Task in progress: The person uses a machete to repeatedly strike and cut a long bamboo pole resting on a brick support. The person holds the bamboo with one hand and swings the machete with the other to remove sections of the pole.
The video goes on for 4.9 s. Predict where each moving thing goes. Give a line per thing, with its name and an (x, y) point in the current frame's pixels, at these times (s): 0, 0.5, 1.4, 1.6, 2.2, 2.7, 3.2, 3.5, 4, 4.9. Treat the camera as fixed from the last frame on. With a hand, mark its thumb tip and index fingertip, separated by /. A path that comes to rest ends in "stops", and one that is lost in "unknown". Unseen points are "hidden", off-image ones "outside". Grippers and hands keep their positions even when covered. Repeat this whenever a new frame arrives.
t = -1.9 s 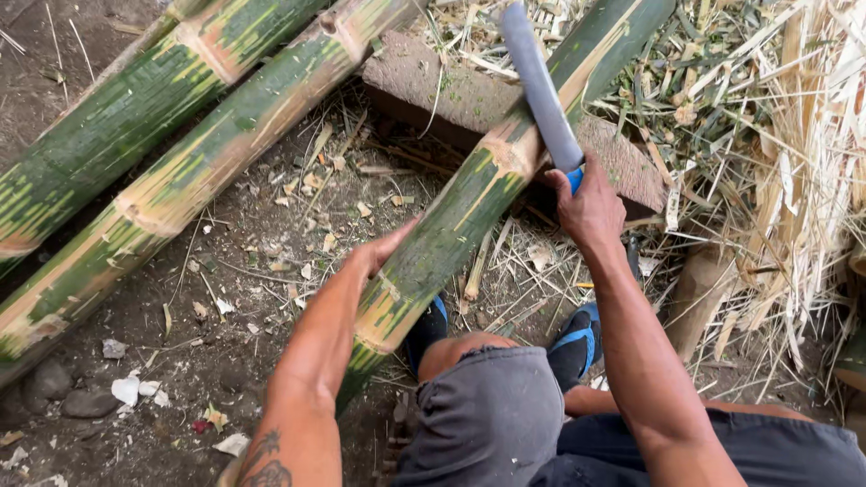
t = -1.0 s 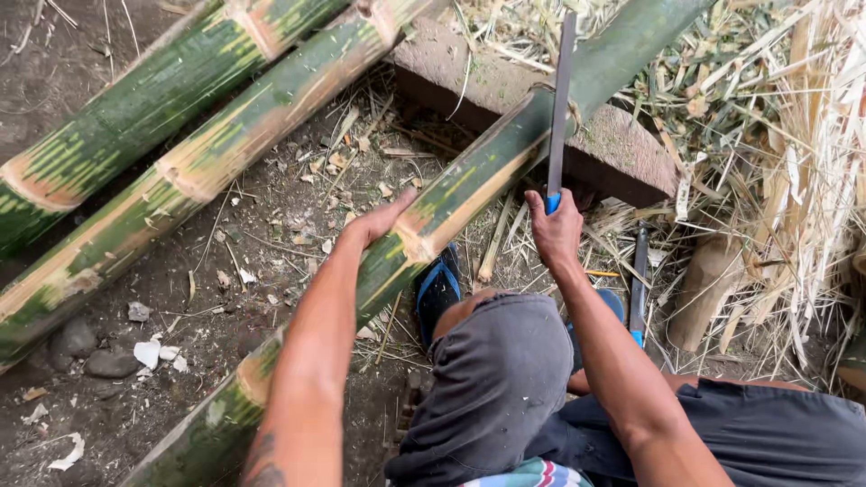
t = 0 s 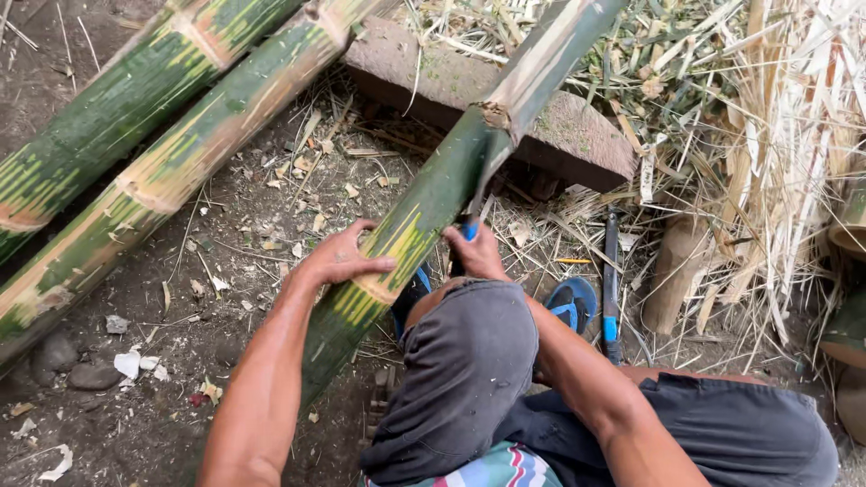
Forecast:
machete with blue handle: (486, 176) (544, 59) (607, 51) (478, 107) (610, 56) (602, 54) (473, 110) (615, 59) (467, 110) (482, 110)
long green bamboo pole: (395, 257) (353, 255) (351, 251) (353, 244) (354, 248) (354, 247) (353, 244) (354, 243) (356, 246) (360, 247)
left hand: (391, 263)/(371, 221) (372, 283)/(326, 221) (373, 275)/(323, 225) (374, 270)/(324, 223) (373, 273)/(324, 228) (375, 271)/(326, 226) (374, 268)/(327, 223) (375, 269)/(326, 225) (376, 268)/(329, 225) (381, 272)/(330, 226)
right hand: (446, 228)/(457, 227) (547, 85)/(541, 96) (578, 78)/(579, 83) (505, 144)/(509, 149) (567, 90)/(570, 97) (562, 87)/(564, 92) (498, 153)/(502, 155) (564, 92)/(562, 103) (486, 150)/(493, 161) (507, 135)/(508, 140)

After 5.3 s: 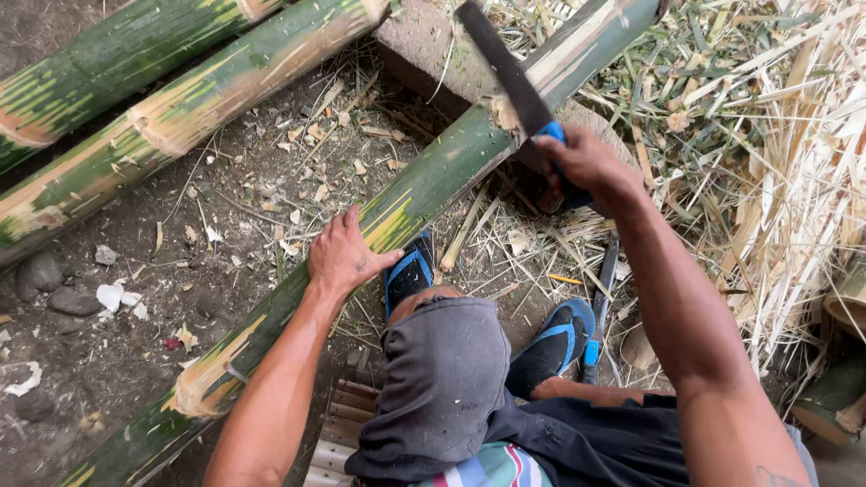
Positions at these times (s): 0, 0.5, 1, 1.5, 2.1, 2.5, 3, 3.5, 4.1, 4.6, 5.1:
machete with blue handle: (524, 103) (622, 60) (630, 70) (510, 106) (619, 77) (523, 97) (582, 68) (531, 112) (477, 198) (663, 69) (534, 138)
long green bamboo pole: (380, 230) (377, 229) (380, 230) (378, 226) (377, 229) (379, 227) (382, 229) (387, 233) (388, 230) (390, 218) (399, 233)
left hand: (399, 260)/(351, 207) (398, 260)/(351, 208) (399, 259)/(351, 208) (400, 259)/(353, 206) (396, 258)/(351, 207) (401, 258)/(354, 207) (404, 256)/(356, 208) (410, 259)/(362, 202) (411, 250)/(366, 191) (416, 253)/(370, 195) (424, 264)/(380, 202)
right hand: (551, 135)/(555, 144) (594, 97)/(588, 109) (577, 115)/(580, 117) (531, 150)/(537, 161) (584, 117)/(584, 129) (529, 137)/(526, 141) (568, 104)/(572, 114) (554, 182)/(571, 164) (543, 208)/(564, 197) (649, 110)/(668, 123) (553, 197)/(581, 196)

